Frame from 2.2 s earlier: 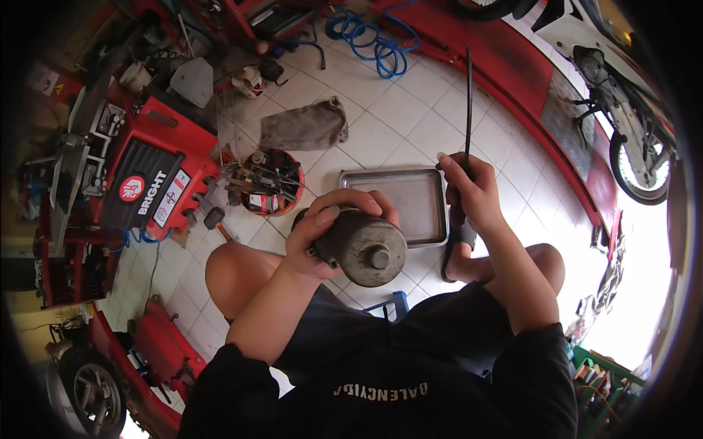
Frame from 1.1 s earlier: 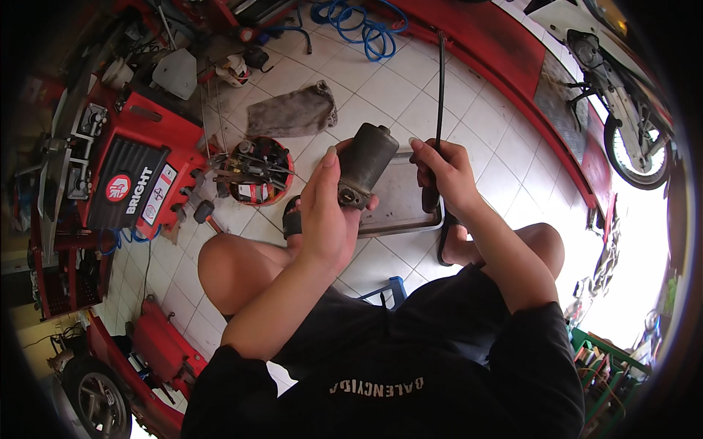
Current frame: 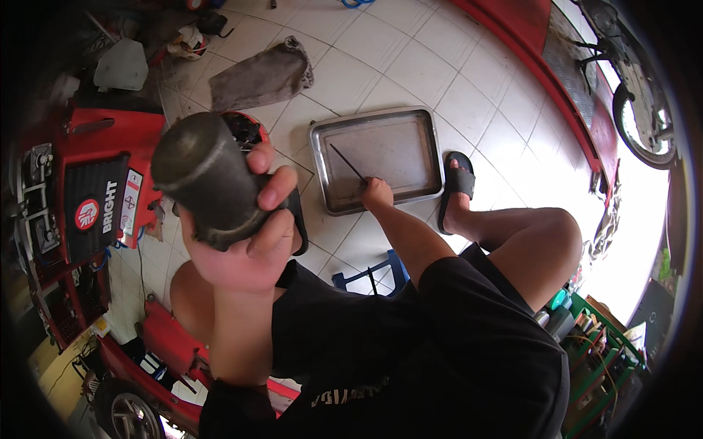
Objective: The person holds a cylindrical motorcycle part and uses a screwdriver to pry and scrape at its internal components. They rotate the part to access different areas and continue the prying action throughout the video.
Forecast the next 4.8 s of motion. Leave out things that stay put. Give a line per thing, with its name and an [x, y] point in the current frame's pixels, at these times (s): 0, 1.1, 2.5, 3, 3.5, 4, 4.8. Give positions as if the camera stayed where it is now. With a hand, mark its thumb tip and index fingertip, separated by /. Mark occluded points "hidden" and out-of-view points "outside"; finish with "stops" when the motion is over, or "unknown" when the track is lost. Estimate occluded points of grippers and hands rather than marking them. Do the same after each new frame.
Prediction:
dark cylindrical starter motor: [211, 179] [335, 249] [371, 233] [364, 213] [368, 226] [290, 185] [266, 166]
long red-handled screwdriver: [358, 175] [497, 267] [498, 252] [511, 259] [497, 247] [429, 216] [403, 191]
small metal screw: hidden [351, 283] [357, 271] [370, 269] hidden hidden hidden
left hand: [172, 186]/[221, 137] [197, 240]/[321, 171] [248, 240]/[347, 166] [250, 221]/[330, 159] [255, 241]/[343, 176] [227, 209]/[260, 153] [222, 180]/[258, 143]
right hand: [367, 187]/[365, 183] [363, 298]/[364, 281] [365, 282]/[379, 264] [373, 285]/[381, 270] [369, 286]/[381, 270] [360, 299]/[374, 270] [359, 279]/[364, 251]

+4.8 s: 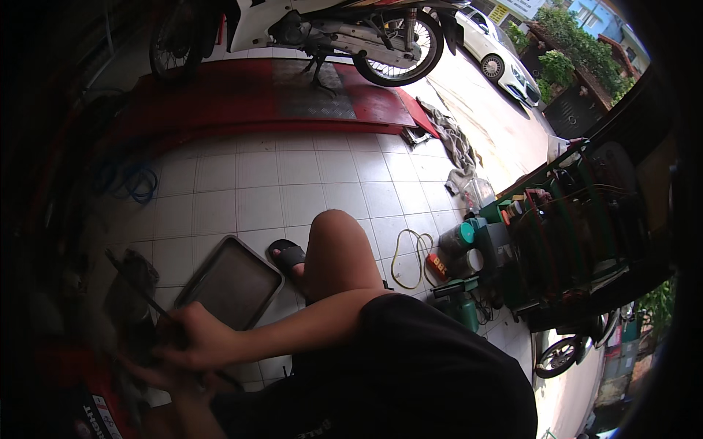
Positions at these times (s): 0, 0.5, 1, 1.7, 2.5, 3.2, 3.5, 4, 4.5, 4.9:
dark cylindrical starter motor: [136, 335] [137, 339] [153, 320] [139, 326] stops
long red-handled screwdriver: [152, 302] [142, 307] [185, 299] [179, 307] [180, 313] [173, 308] [177, 313] [172, 298] [168, 299] [174, 299]
left hand: [120, 350]/[127, 325] [120, 346]/[123, 328] [126, 347]/[135, 311] [117, 356]/[124, 314] stops

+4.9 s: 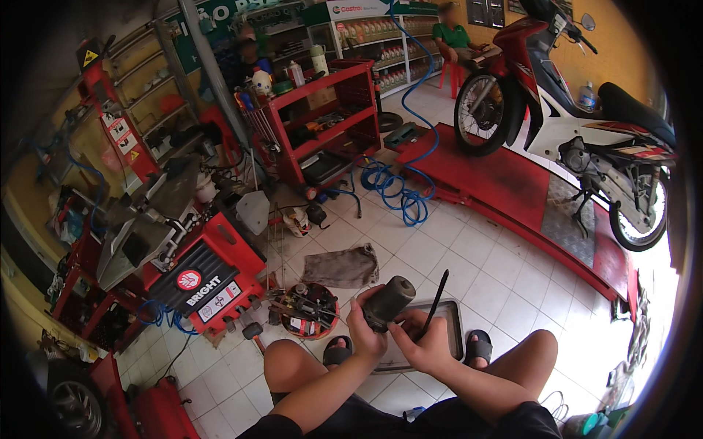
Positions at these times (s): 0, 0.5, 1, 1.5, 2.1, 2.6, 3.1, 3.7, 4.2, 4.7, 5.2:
dark cylindrical starter motor: [388, 302] [388, 303] [360, 273] [364, 280] [358, 294] [368, 294] [389, 295] [391, 297] [397, 307] [396, 309] [404, 312]
long red-handled screwdriver: [433, 308] [430, 307] [492, 261] [512, 247] [494, 221] [506, 212] [486, 238] [473, 251] [463, 251] [464, 253] [465, 259]
left hand: [349, 302]/[380, 287] [350, 302]/[382, 288] [337, 271]/[363, 258] [341, 273]/[369, 264] [343, 283]/[367, 277] [352, 285]/[372, 277] [361, 282]/[394, 279] [360, 283]/[391, 280] [366, 290]/[397, 289] [370, 292]/[401, 292] [372, 297]/[405, 297]
right hand: [392, 327]/[397, 325] [392, 331]/[400, 321] [485, 250]/[497, 237] [506, 244]/[484, 228] [475, 225]/[471, 222] [497, 221]/[489, 209] [484, 242]/[474, 231] [460, 264]/[453, 257] [445, 272]/[451, 264] [436, 282]/[436, 283] [442, 281]/[442, 272]

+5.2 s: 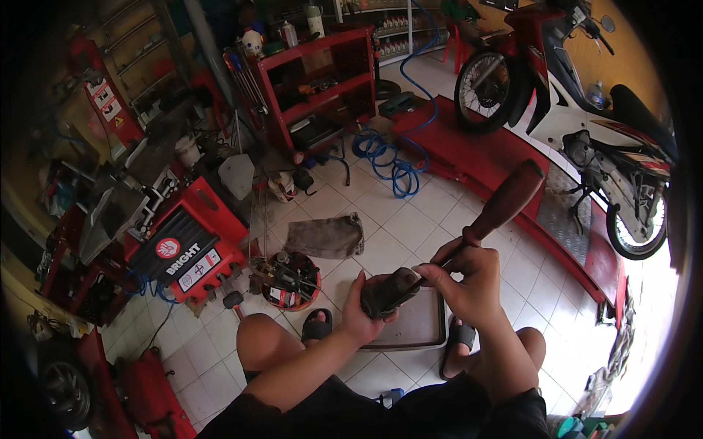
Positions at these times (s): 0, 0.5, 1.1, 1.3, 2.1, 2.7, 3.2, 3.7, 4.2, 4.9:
dark cylindrical starter motor: [389, 292] [398, 292] [392, 294] [393, 290] [397, 293] [395, 294] [395, 298] [403, 316] [389, 309] [360, 346]
long red-handled screwdriver: [461, 244] [469, 243] [459, 240] [468, 242] [460, 247] [456, 244] [462, 250] [460, 286] [472, 299] [436, 352]
left hand: [356, 273]/[391, 276] [366, 275]/[399, 280] [365, 270]/[400, 272] [365, 270]/[400, 273] [371, 272]/[407, 276] [369, 273]/[404, 276] [369, 274]/[404, 278] [387, 289]/[416, 299] [374, 277]/[394, 296] [344, 308]/[371, 335]
right hand: [432, 266]/[434, 255] [427, 271]/[431, 258] [430, 269]/[422, 240] [426, 272]/[425, 247] [424, 272]/[429, 273] [424, 271]/[425, 265] [434, 274]/[432, 282] [471, 340]/[469, 197] [526, 295]/[522, 254] [470, 354]/[463, 341]

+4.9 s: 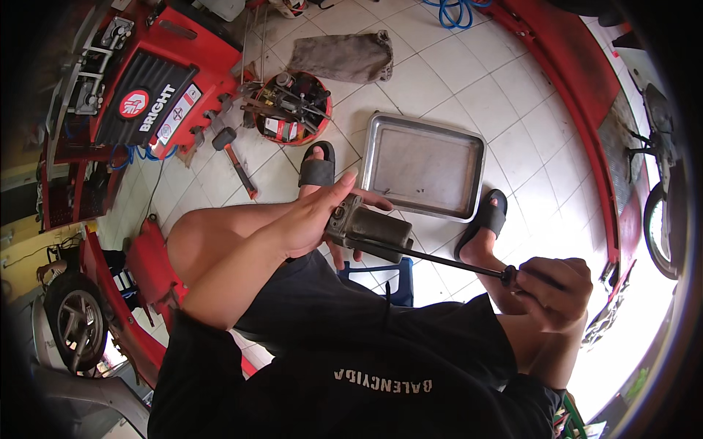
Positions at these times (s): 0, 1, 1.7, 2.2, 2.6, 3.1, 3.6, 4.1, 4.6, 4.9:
dark cylindrical starter motor: [369, 229] [358, 235] [359, 233] [356, 217] [325, 165] [336, 147] [352, 156] [394, 284] [427, 285] [441, 277]
long red-handled screwdriver: [478, 270] [450, 271] [449, 273] [448, 254] [555, 208] [400, 186] [400, 177] [509, 116] [542, 194] [546, 194]
small metal screw: [423, 188] [423, 188] [423, 188] [423, 188] [423, 188] [423, 188] [435, 165] [456, 122] [448, 238] [451, 238]
left hand: [350, 166]/[387, 210] [343, 179]/[359, 224] [344, 179]/[359, 221] [338, 163]/[359, 201] [289, 130]/[338, 142] [294, 125]/[348, 128] [296, 121]/[354, 135] [392, 167]/[424, 253] [426, 193]/[450, 238] [439, 204]/[448, 228]
right hand: [519, 291]/[523, 276] [482, 297]/[484, 269] [484, 297]/[484, 269] [489, 282]/[488, 253] [523, 211]/[517, 201] [386, 193]/[397, 200] [390, 190]/[398, 193] [460, 129]/[457, 127] [462, 260]/[466, 243] [465, 263]/[469, 246]

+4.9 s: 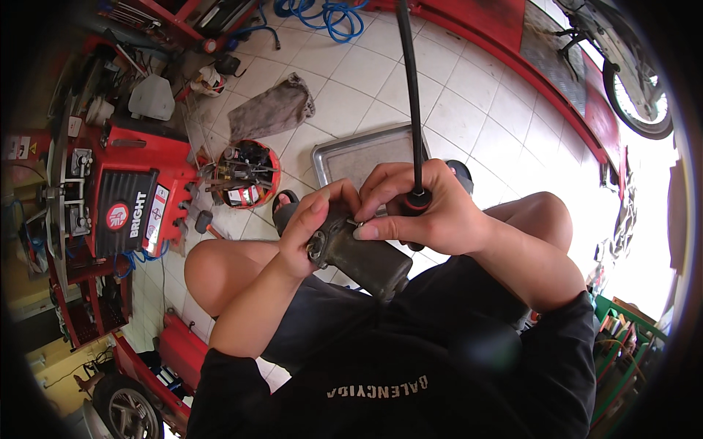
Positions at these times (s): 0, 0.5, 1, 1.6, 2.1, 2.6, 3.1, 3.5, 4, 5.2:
dark cylindrical starter motor: [360, 257] [368, 247] [369, 249] [367, 246] [367, 244] [368, 244] [365, 243] [366, 239] [310, 215] [322, 217]
long red-handled screwdriver: [416, 143] [384, 135] [388, 135] [377, 145] [364, 141] [369, 129] [332, 155] [333, 160] [427, 169] [435, 192]
small metal screw: [354, 223] [358, 224] hidden hidden hidden hidden hidden hidden [301, 187] [315, 194]
left hand: [317, 201]/[356, 216] [328, 210]/[351, 211] [329, 223]/[348, 214] [327, 212]/[347, 207] [324, 206]/[347, 208] [327, 209]/[348, 207] [323, 208]/[347, 206] [321, 194]/[352, 200] [252, 168]/[293, 182] [270, 180]/[311, 188]
right hand: [367, 237]/[366, 222] [373, 237]/[374, 222] [366, 238]/[373, 224] [366, 233]/[372, 218] [367, 224]/[376, 215] [364, 226]/[371, 209] [364, 219]/[371, 203] [369, 218]/[373, 201] [468, 183]/[455, 166] [473, 209]/[465, 187]

